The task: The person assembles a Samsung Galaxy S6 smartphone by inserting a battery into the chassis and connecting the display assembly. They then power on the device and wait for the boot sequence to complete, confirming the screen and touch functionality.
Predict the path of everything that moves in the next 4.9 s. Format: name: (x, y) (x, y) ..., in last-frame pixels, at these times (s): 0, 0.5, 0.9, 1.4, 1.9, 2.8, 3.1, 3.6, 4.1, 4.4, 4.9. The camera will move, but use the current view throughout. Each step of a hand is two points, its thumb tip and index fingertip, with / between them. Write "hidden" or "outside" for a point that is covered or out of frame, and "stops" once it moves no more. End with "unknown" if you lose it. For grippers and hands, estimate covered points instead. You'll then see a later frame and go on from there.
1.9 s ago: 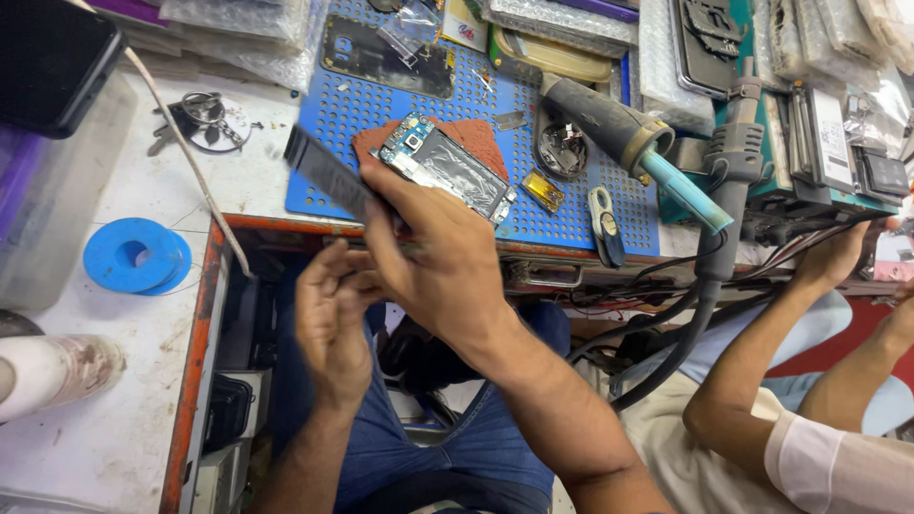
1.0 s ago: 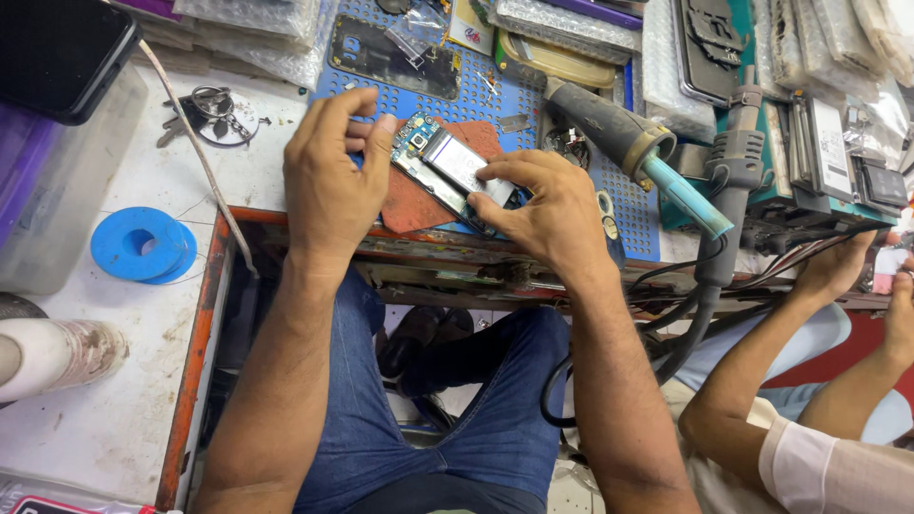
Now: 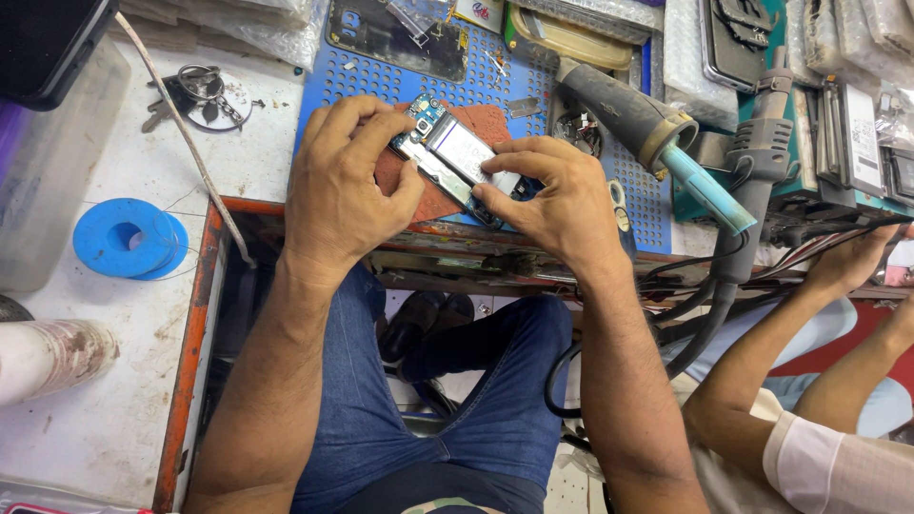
left hand: (408, 161)/(410, 125) (415, 161)/(415, 130) (402, 159)/(414, 132) (396, 154)/(413, 134) (394, 155)/(412, 136) (380, 153)/(406, 120) (365, 129)/(359, 67) (412, 318)/(424, 307) (417, 335)/(423, 316) (426, 339)/(433, 325) (421, 350)/(430, 333)
right hand: (480, 190)/(489, 167) (480, 189)/(490, 166) (481, 188)/(488, 164) (477, 189)/(487, 164) (489, 182)/(484, 162) (586, 178)/(573, 150) (495, 324)/(492, 318) (437, 375)/(427, 367) (341, 460)/(316, 459) outside/(315, 511) outside/(342, 510)

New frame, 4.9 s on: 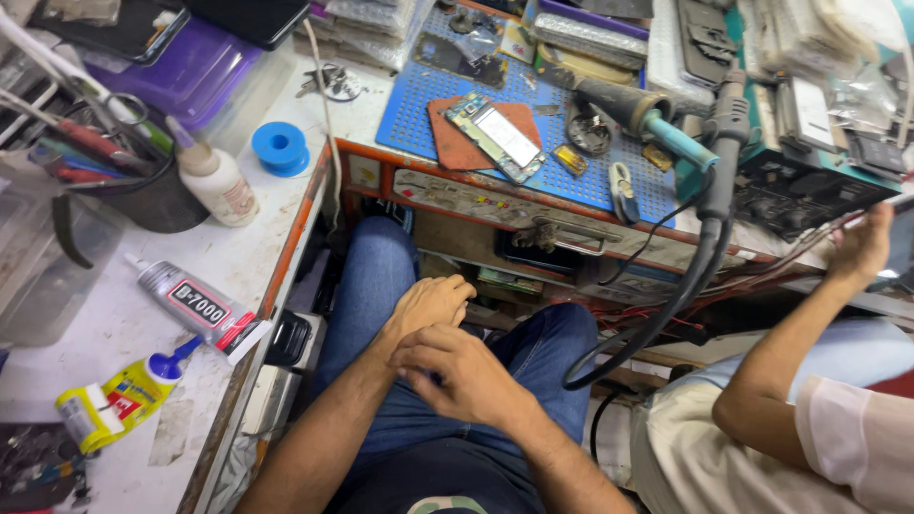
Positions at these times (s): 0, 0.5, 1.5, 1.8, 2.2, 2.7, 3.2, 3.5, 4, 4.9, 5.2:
silver and black phone battery: (507, 137) (507, 137) (507, 137) (507, 137) (507, 137) (507, 137) (507, 137) (507, 137) (482, 129) hidden hidden
blue Samsung phone display assembly: (494, 138) (494, 138) (494, 138) (494, 138) (494, 138) (494, 138) (494, 138) (481, 126) (473, 139) (446, 112) (439, 134)
left hand: (463, 306)/(472, 293) (457, 314)/(452, 308) (438, 327)/(441, 316) (453, 345)/(455, 335) (459, 347)/(464, 333) (469, 346)/(476, 327) (482, 250)/(483, 229) (451, 125)/(427, 83) (461, 155)/(434, 104) (441, 135)/(461, 121) (436, 139)/(451, 123)
right hand: (407, 376)/(396, 363) (414, 311)/(404, 295) (453, 357)/(458, 338) (454, 367)/(458, 349) (453, 371)/(456, 355) (461, 365)/(463, 350) (501, 284)/(501, 261) (490, 132)/(517, 88) (466, 147)/(491, 106) (443, 154)/(455, 109) (452, 169)/(462, 132)

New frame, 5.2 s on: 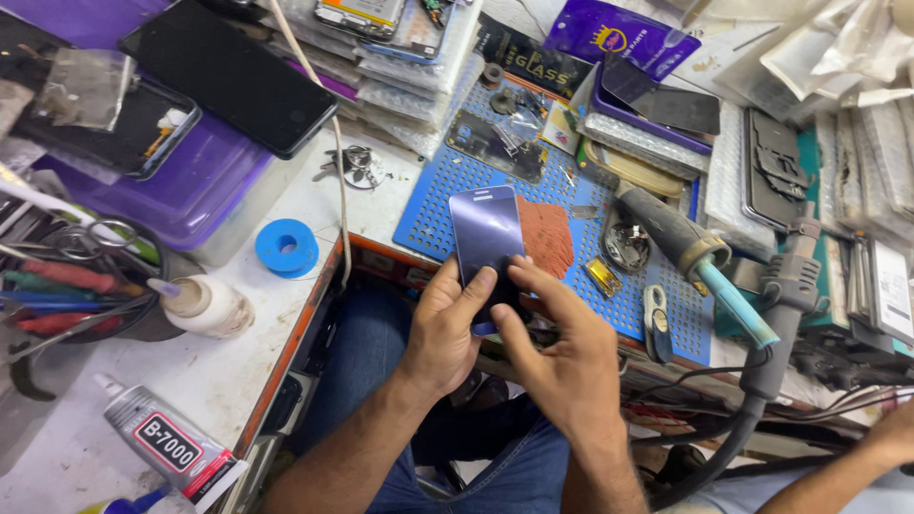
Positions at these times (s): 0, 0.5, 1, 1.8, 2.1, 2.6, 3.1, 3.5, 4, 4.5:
blue Samsung phone display assembly: (490, 257) (514, 263) (528, 254) (535, 258) (529, 260) (528, 260) (501, 274) (515, 255) (515, 195) (527, 175)
left hand: (487, 271)/(505, 249) (504, 275)/(522, 255) (520, 271)/(510, 243) (534, 281)/(528, 261) (532, 283)/(527, 263) (531, 284)/(524, 258) (528, 293)/(487, 230) (548, 334)/(465, 247) outside/(424, 456) outside
right hand: (503, 315)/(520, 272) (524, 290)/(528, 266) (540, 278)/(546, 259) (549, 286)/(552, 266) (547, 288)/(548, 266) (546, 289)/(550, 268) (518, 309)/(534, 288) (518, 292)/(528, 270) (514, 224)/(515, 213) (514, 200)/(523, 184)

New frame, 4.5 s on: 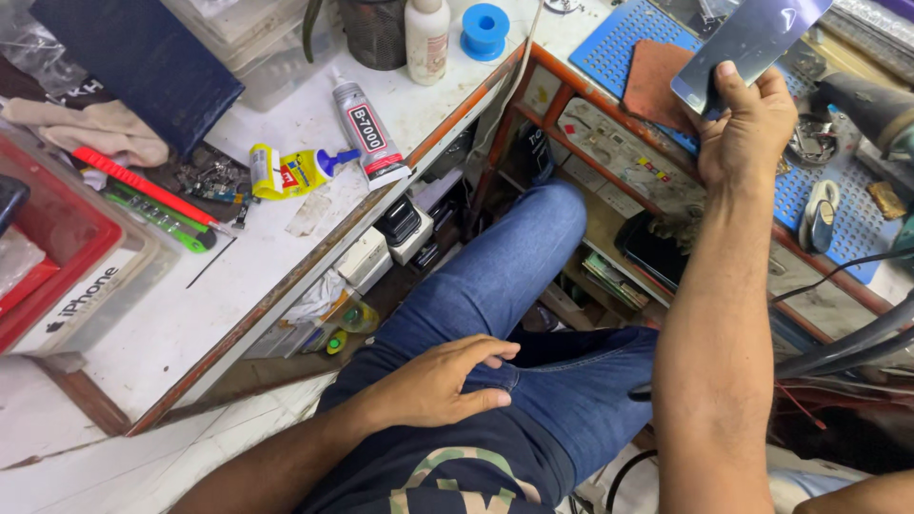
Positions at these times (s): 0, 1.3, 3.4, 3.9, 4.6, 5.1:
blue Samsung phone display assembly: (751, 40) (739, 42) (747, 70) (734, 83) (791, 63) (765, 104)
silver phone midframe with black pad: hidden hidden hidden hidden (672, 29) (704, 39)
dark phone with exposed back: (7, 200) outside hidden hidden hidden hidden
left hand: (504, 404)/(514, 349) (54, 277)/outside unknown
right hand: (725, 65)/(738, 56) (716, 69)/(737, 56) (725, 98)/(743, 83) (726, 102)/(742, 83) (772, 84)/(787, 70) (741, 125)/(753, 117)

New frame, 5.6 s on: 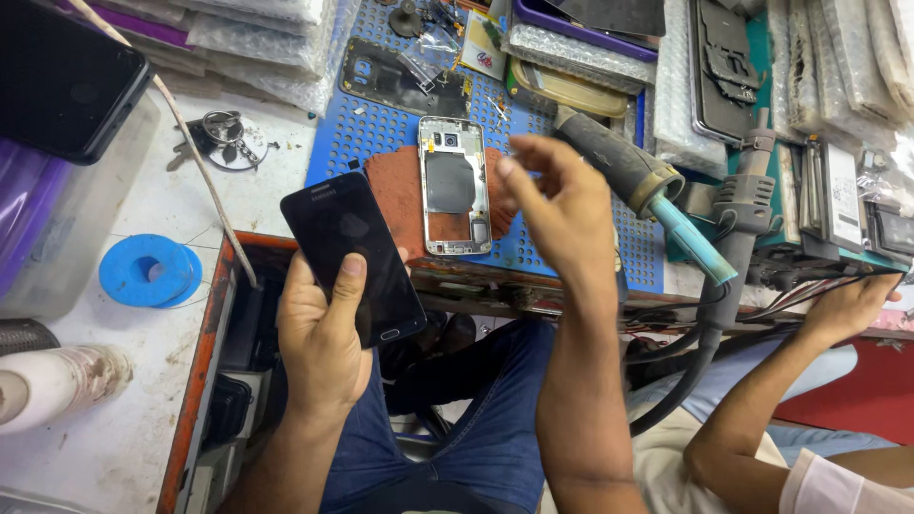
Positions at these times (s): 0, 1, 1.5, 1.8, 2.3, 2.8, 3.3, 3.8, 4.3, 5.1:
blue Samsung phone display assembly: (353, 260) (430, 172) (492, 171) (495, 174) (507, 162) (498, 166) (495, 167) (496, 170) (507, 188) (517, 208)
silver phone midframe with black pad: (454, 186) (501, 141) (470, 127) (491, 141) (496, 152) (493, 154) (493, 155) (496, 165) (508, 181) (520, 199)
left hand: (356, 262)/(360, 236) (431, 170)/(432, 157) (487, 171)/(487, 148) (489, 171)/(491, 146) (477, 159)/(469, 94) (474, 151)/(469, 86) (474, 153)/(476, 102) (489, 155)/(491, 132) (515, 159)/(514, 124) (529, 190)/(530, 159)
right hand: (491, 176)/(498, 151) (528, 96)/(535, 72) (534, 99)/(537, 78) (538, 159)/(565, 93) (526, 152)/(567, 84) (511, 155)/(549, 91) (502, 158)/(538, 104) (502, 166)/(550, 94) (514, 187)/(555, 105) (537, 191)/(551, 160)

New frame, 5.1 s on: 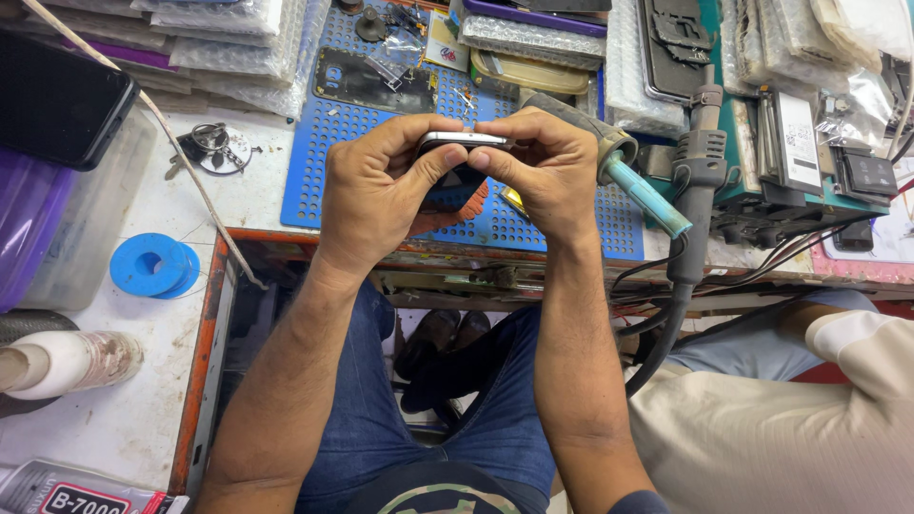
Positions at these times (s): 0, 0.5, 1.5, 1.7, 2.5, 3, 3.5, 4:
blue Samsung phone display assembly: (457, 174) (459, 175) (460, 175) (459, 176) (452, 168) (421, 143) (414, 149) (419, 164)
silver phone midframe with black pad: (458, 166) (460, 168) (462, 167) (461, 167) (454, 161) (426, 141) (418, 146) (416, 170)
left hand: (459, 153)/(458, 126) (459, 152)/(458, 128) (462, 148)/(463, 127) (462, 150)/(460, 126) (450, 139)/(447, 118) (381, 119)/(368, 83) (395, 135)/(368, 85) (390, 136)/(387, 86)
right hand: (477, 157)/(485, 127) (478, 159)/(486, 130) (482, 157)/(489, 131) (479, 157)/(489, 131) (467, 167)/(488, 100) (446, 183)/(448, 145) (438, 198)/(449, 144) (468, 184)/(435, 165)

